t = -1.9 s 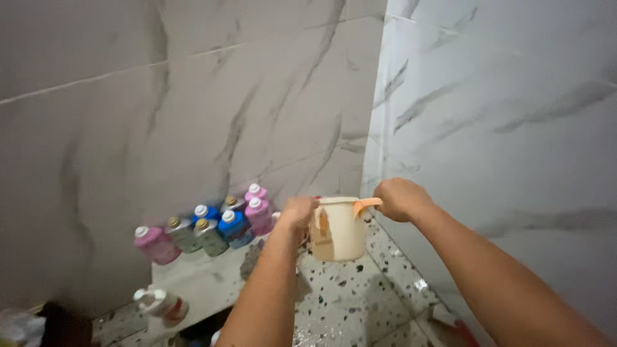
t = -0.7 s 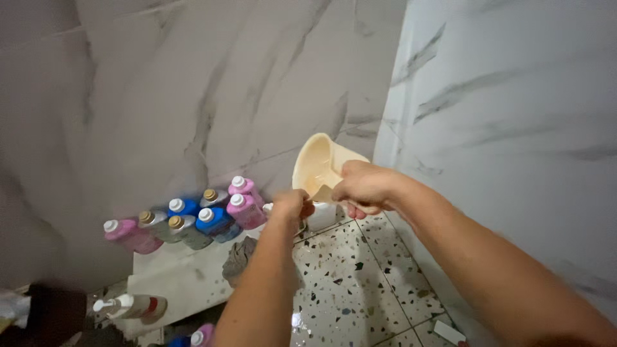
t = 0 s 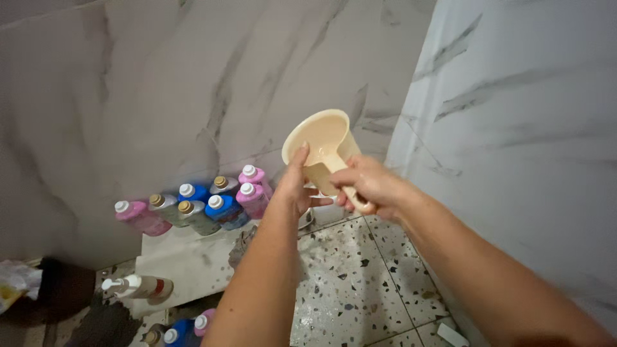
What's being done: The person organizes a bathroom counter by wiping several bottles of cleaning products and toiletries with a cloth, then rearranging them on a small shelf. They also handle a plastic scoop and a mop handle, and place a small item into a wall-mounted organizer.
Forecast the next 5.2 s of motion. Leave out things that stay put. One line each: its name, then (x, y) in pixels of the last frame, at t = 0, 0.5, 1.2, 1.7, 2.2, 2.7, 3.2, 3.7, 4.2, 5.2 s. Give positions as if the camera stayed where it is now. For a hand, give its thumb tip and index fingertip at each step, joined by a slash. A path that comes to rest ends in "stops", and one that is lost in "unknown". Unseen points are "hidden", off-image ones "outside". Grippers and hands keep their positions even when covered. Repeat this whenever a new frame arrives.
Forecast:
cream plastic water scoop: (321, 149) (351, 162) (481, 132) (529, 196) (261, 339) outside outside hidden hidden hidden
left hand: (303, 154)/(317, 163) (327, 178)/(327, 133) (455, 171)/(527, 145) (445, 247)/(576, 249) outside/(135, 336) outside outside unknown
right hand: (335, 176)/(334, 177) (375, 193)/(361, 192) (415, 182)/(411, 143) (498, 210)/(472, 191) outside/(313, 327) outside outside unknown

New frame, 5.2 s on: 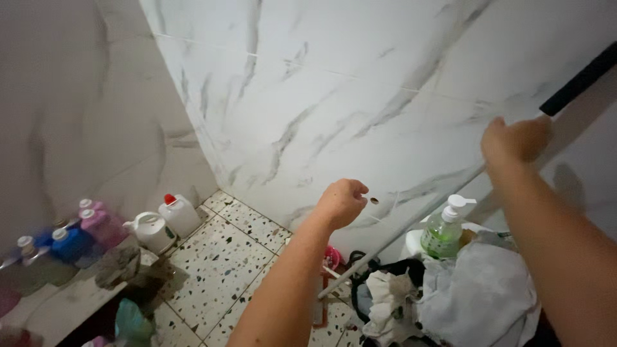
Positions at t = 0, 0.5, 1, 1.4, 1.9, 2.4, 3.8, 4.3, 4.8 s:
long-handled floor brush with black grip: (453, 191) (393, 186) (233, 178) (183, 194) (178, 174) (125, 202) (188, 218) (277, 213) (252, 223)
left hand: (362, 202)/(364, 192) (344, 212)/(337, 196) (267, 187)/(260, 198) (215, 203)/(209, 194) (218, 174)/(216, 190) (173, 203)/(169, 208) (227, 214)/(221, 206) (290, 224)/(282, 236) (287, 229)/(282, 239)
right hand: (501, 122)/(532, 122) (424, 97)/(427, 110) (184, 70)/(194, 92) (137, 159)/(146, 156) (112, 44)/(120, 68) (39, 129)/(58, 140) (127, 189)/(142, 198) unknown

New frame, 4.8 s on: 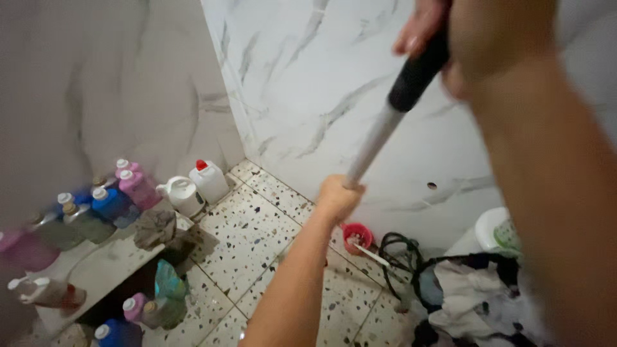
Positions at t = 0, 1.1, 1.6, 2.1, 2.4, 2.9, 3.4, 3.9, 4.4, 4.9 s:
long-handled floor brush with black grip: (355, 175) (299, 267) (159, 317) outside (125, 332) (147, 335) (149, 288) (162, 314) outside outside
left hand: (365, 189)/(357, 198) (316, 251)/(308, 253) (210, 273)/(210, 272) (213, 282)/(207, 307) (190, 272)/(195, 271) (215, 274)/(215, 297) (209, 248)/(208, 265) (221, 266)/(218, 284) outside outside
right hand: outside/(427, 12) outside/(375, 64) outside unknown

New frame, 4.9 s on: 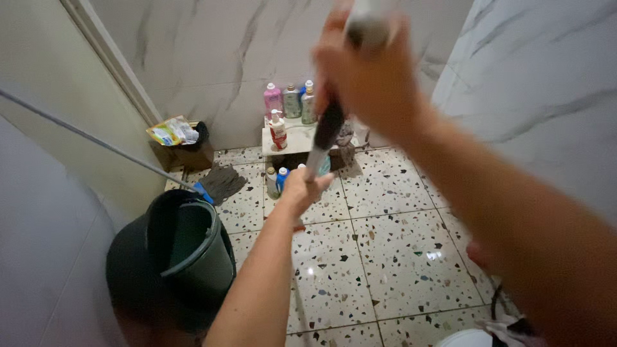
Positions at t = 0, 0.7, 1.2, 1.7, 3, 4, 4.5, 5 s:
long-handled floor brush with black grip: (312, 169) (493, 175) (480, 143) (589, 127) (611, 136) outside (604, 161) outside
left hand: (331, 179)/(322, 181) (488, 201)/(474, 208) (484, 156)/(467, 164) (588, 147)/(567, 166) (605, 160)/(584, 169) outside/(595, 178) (616, 178)/(593, 183) outside
right hand: (322, 39)/(329, 59) outside (550, 47)/(562, 64) outside outside outside unknown

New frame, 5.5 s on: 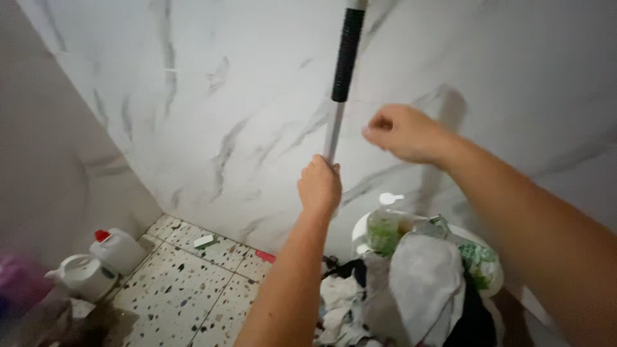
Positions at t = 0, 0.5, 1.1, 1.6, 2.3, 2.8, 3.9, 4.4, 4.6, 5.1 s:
long-handled floor brush with black grip: (330, 156) (303, 144) (333, 134) stops
small sachet: (439, 225) (439, 225) (448, 191) (439, 159) hidden hidden hidden hidden hidden hidden
left hand: (337, 165)/(324, 167) (317, 147)/(303, 139) (379, 163)/(381, 152) (378, 185)/(370, 174) unknown
right hand: (366, 134)/(372, 133) (415, 208)/(421, 208) (428, 204)/(425, 185) (388, 162)/(381, 158) unknown

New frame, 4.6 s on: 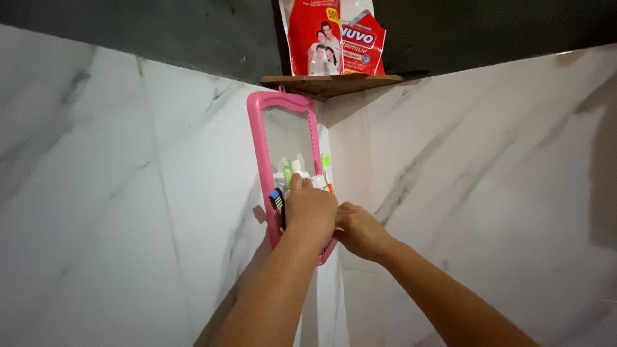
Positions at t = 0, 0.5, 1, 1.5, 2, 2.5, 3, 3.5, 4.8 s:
left hand: (325, 211)/(322, 209) (444, 220)/(402, 205) outside unknown
right hand: (330, 233)/(323, 225) (411, 252)/(408, 251) outside unknown

